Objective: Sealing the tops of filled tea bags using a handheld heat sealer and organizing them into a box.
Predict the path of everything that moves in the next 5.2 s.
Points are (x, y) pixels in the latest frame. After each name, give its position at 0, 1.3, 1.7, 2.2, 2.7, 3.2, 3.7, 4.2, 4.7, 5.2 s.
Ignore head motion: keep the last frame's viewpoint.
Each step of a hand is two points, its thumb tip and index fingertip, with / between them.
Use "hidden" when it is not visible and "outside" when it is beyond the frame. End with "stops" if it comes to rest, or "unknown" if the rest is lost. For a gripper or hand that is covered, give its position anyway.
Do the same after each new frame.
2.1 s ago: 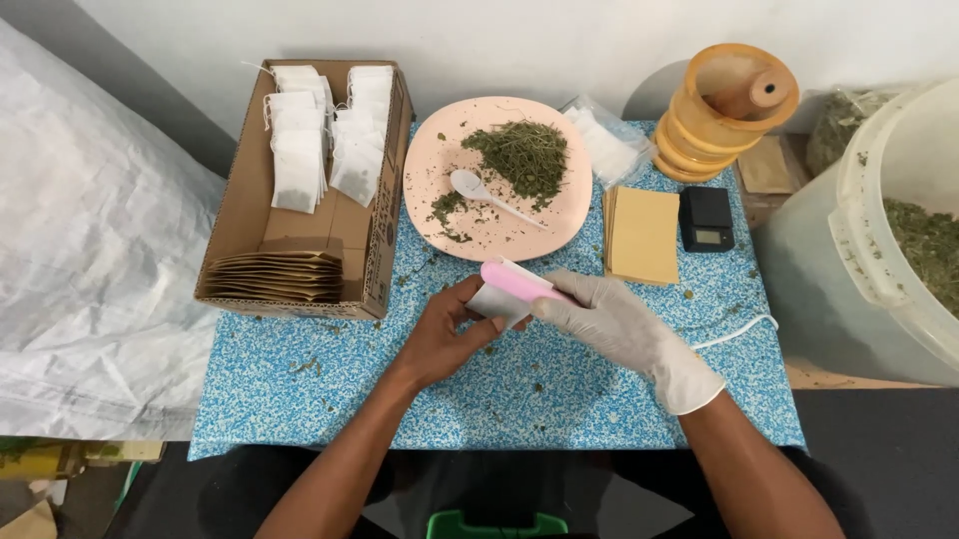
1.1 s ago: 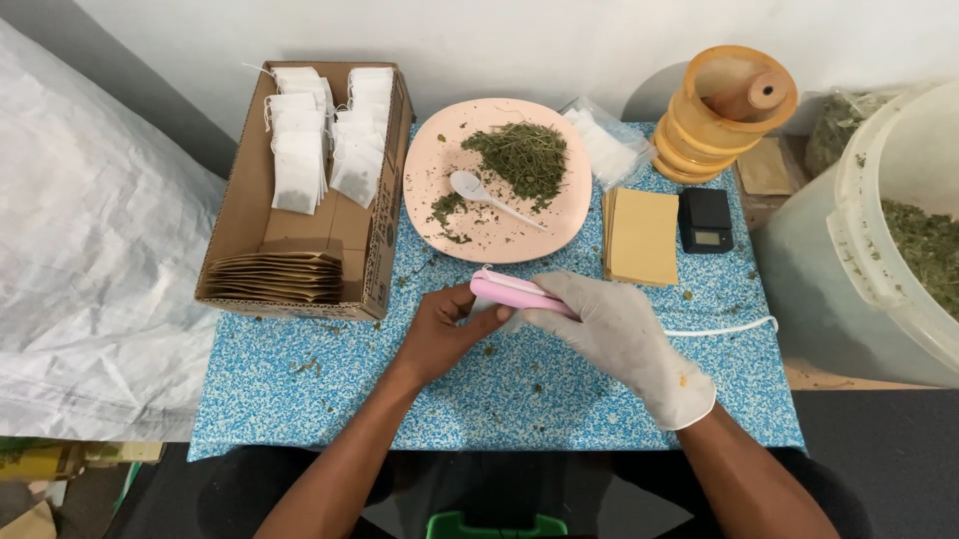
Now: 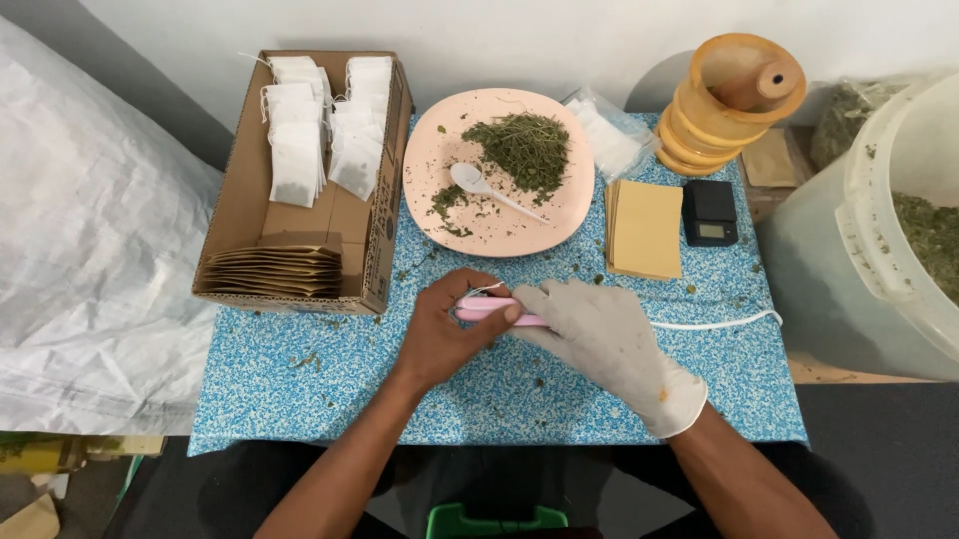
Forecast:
pink handheld heat sealer: (524, 314) (528, 314) (529, 315) (526, 319) (522, 313) (537, 302) (543, 292) (541, 296) (564, 290) (564, 304)
white filled tea bag: (482, 296) (502, 301) (502, 304) (482, 304) (475, 298) (496, 284) (504, 306) (502, 310) (462, 256) (462, 255)
left hand: (521, 312)/(507, 294) (486, 291)/(498, 284) (491, 289)/(500, 287) (518, 315)/(506, 292) (501, 301)/(493, 259) (465, 269)/(486, 245) (502, 302)/(506, 304) (508, 302)/(511, 303) (458, 256)/(469, 259) (456, 256)/(469, 260)
right hand: (519, 328)/(530, 318) (519, 331)/(518, 307) (517, 333)/(521, 311) (516, 338)/(524, 322) (515, 330)/(521, 315) (524, 322)/(524, 292) (526, 311)/(524, 296) (515, 318)/(516, 291) (543, 315)/(548, 264) (550, 328)/(558, 277)

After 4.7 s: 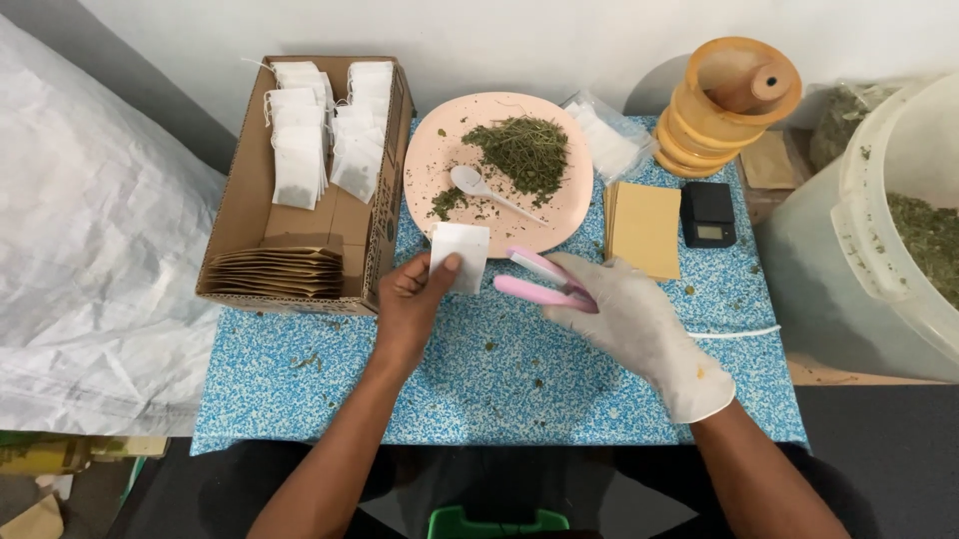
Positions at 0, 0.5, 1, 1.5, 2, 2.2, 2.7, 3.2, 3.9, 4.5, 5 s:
white filled tea bag: (460, 256) (460, 255) (467, 258) (468, 261) (467, 262) (471, 264) (485, 294) (495, 326) (528, 332) (511, 320) (521, 311)
brown paper pouch: (646, 229) (646, 229) (646, 229) (646, 229) (647, 226) (653, 229) (556, 283) (495, 350) (513, 326) (507, 293) (496, 286)
left hand: (456, 256)/(467, 260) (454, 256)/(467, 260) (463, 259)/(471, 257) (464, 261)/(474, 257) (465, 262)/(475, 263) (471, 264)/(478, 261) (489, 297)/(502, 286) (482, 326)/(498, 323) (517, 343)/(533, 324) (505, 327)/(518, 304) (499, 319)/(510, 297)
right hand: (540, 314)/(545, 264) (548, 327)/(555, 278) (557, 306)/(572, 269) (634, 283)/(637, 257) (640, 272)/(653, 271) (669, 255)/(678, 260) (591, 284)/(582, 283) (545, 308)/(523, 297) (540, 290)/(496, 271) (526, 311)/(496, 273) (539, 303)/(513, 309)

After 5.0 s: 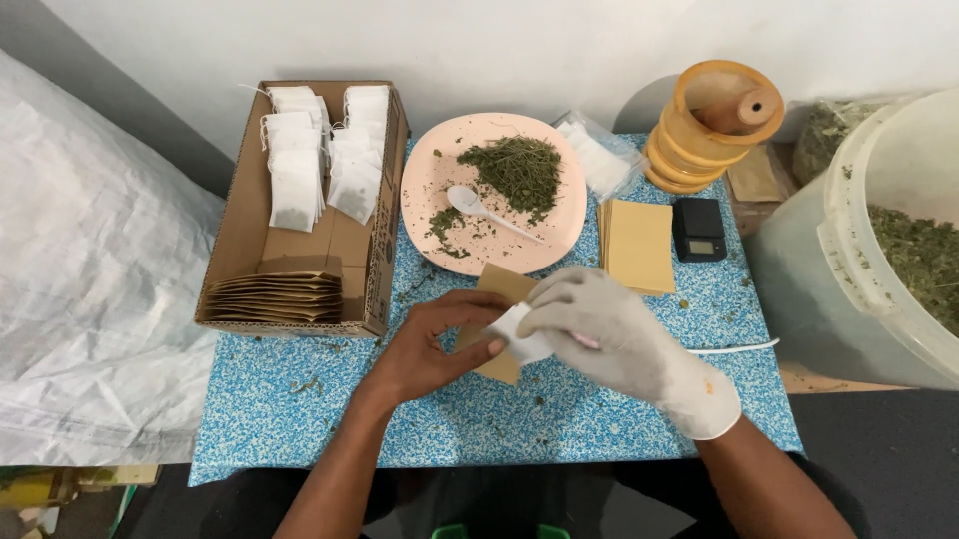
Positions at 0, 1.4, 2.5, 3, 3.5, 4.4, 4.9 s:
white filled tea bag: (523, 334) (564, 373) hidden hidden hidden hidden (557, 316)
brown paper pouch: (501, 314) (507, 361) (512, 414) (520, 358) (528, 366) (526, 376) (500, 340)
left hand: (501, 342)/(512, 320) (509, 342)/(515, 335) (535, 369)/(525, 364) (538, 396)/(532, 298) (540, 399)/(547, 322) (554, 413)/(560, 326) (526, 375)/(504, 284)
right hand: (540, 326)/(515, 333) (518, 342)/(538, 359) (532, 366)/(531, 369) (544, 340)/(557, 350) (529, 362)/(535, 366) (525, 362)/(521, 354) (544, 325)/(531, 300)

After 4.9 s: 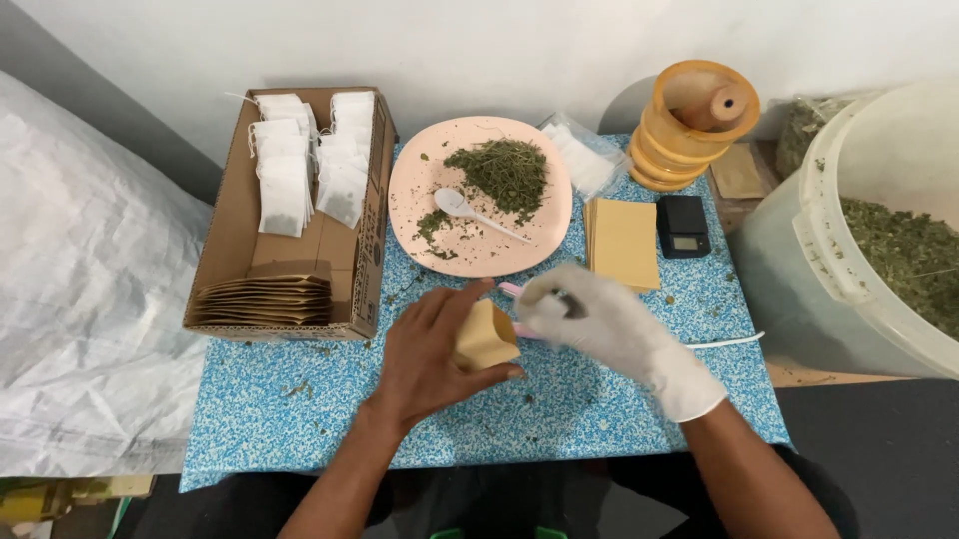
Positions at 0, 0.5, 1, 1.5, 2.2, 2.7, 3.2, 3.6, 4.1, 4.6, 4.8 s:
white filled tea bag: (542, 311) (543, 303) (530, 297) (524, 296) (500, 300) (492, 303) hidden hidden hidden hidden hidden
brown paper pouch: (485, 337) (492, 338) (492, 337) (490, 335) (483, 327) (480, 325) (476, 326) (476, 319) (464, 353) (467, 360) (470, 362)
left hand: (514, 371)/(490, 282) (531, 378)/(496, 279) (536, 381)/(491, 277) (537, 372)/(486, 276) (525, 348)/(469, 283) (517, 334)/(468, 290) (504, 329)/(468, 293) (507, 336)/(474, 293) (505, 396)/(517, 318) (488, 390)/(510, 334) (479, 392)/(512, 324)
right hand: (529, 321)/(517, 297) (558, 303)/(539, 279) (538, 297)/(526, 279) (532, 304)/(518, 287) (516, 307)/(500, 277) (509, 310)/(494, 298) (492, 318)/(480, 304) (492, 322)/(483, 312) (487, 355)/(487, 359) (482, 374)/(484, 378) (490, 371)/(508, 371)

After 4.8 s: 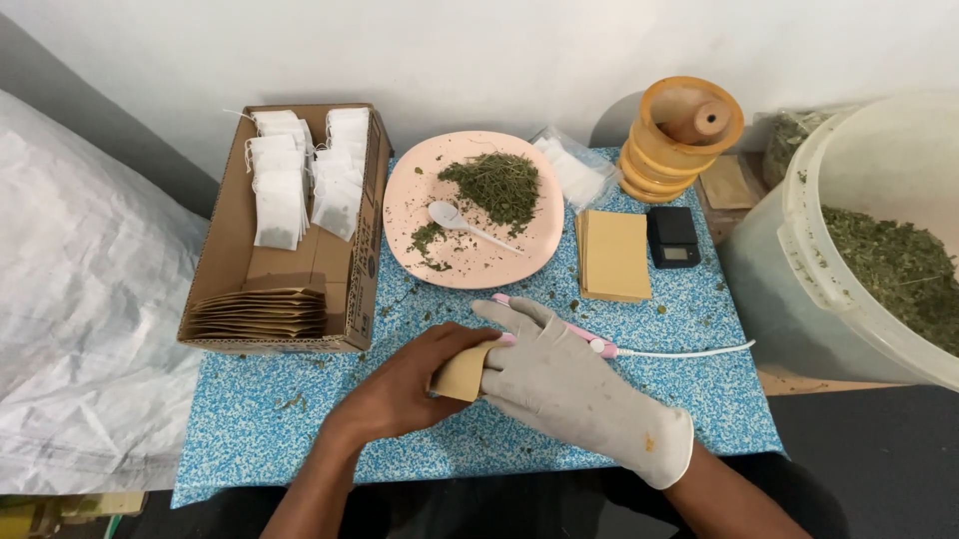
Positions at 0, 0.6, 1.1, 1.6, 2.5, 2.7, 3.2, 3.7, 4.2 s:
brown paper pouch: (462, 373) (461, 377) (467, 382) (472, 382) (482, 365) (483, 367) (489, 360) (471, 347) (473, 327)
left hand: (470, 402)/(503, 334) (471, 408)/(496, 341) (471, 412)/(493, 345) (465, 406)/(499, 345) (455, 386)/(492, 325) (452, 385)/(495, 328) (473, 380)/(500, 324) (481, 371)/(490, 300) (479, 341)/(505, 338)
right hand: (482, 381)/(499, 381) (477, 386)/(473, 380) (510, 404)/(487, 373) (483, 408)/(507, 390) (516, 378)/(506, 342) (504, 382)/(495, 319) (497, 398)/(520, 390) (508, 351)/(491, 343) (521, 334)/(528, 259)

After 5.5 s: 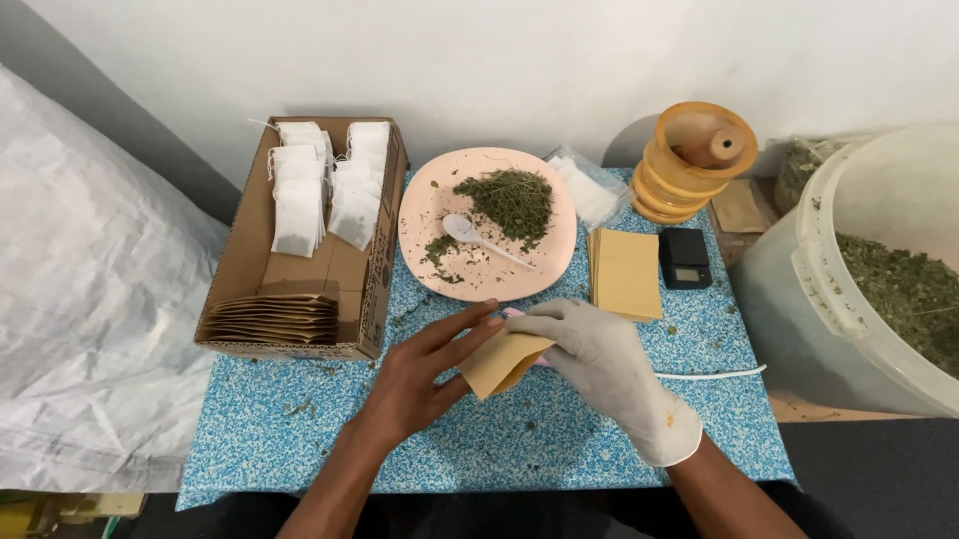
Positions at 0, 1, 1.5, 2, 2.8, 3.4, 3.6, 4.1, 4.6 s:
brown paper pouch: (502, 361) (497, 348) (497, 354) (496, 361) (496, 383) (498, 394) (496, 395) (494, 399) (491, 391)
left hand: (484, 368)/(503, 323) (493, 367)/(502, 346) (487, 358)/(495, 350) (487, 352)/(490, 365) (482, 357)/(484, 369) (465, 360)/(466, 368) (468, 352)/(473, 358) (472, 344)/(486, 335) (462, 333)/(482, 326)
right hand: (528, 342)/(501, 323) (490, 371)/(483, 365) (490, 364)/(488, 374) (485, 365)/(498, 393) (499, 367)/(516, 394) (491, 366)/(499, 387) (484, 368)/(486, 383) (491, 354)/(486, 366) (506, 340)/(493, 350)

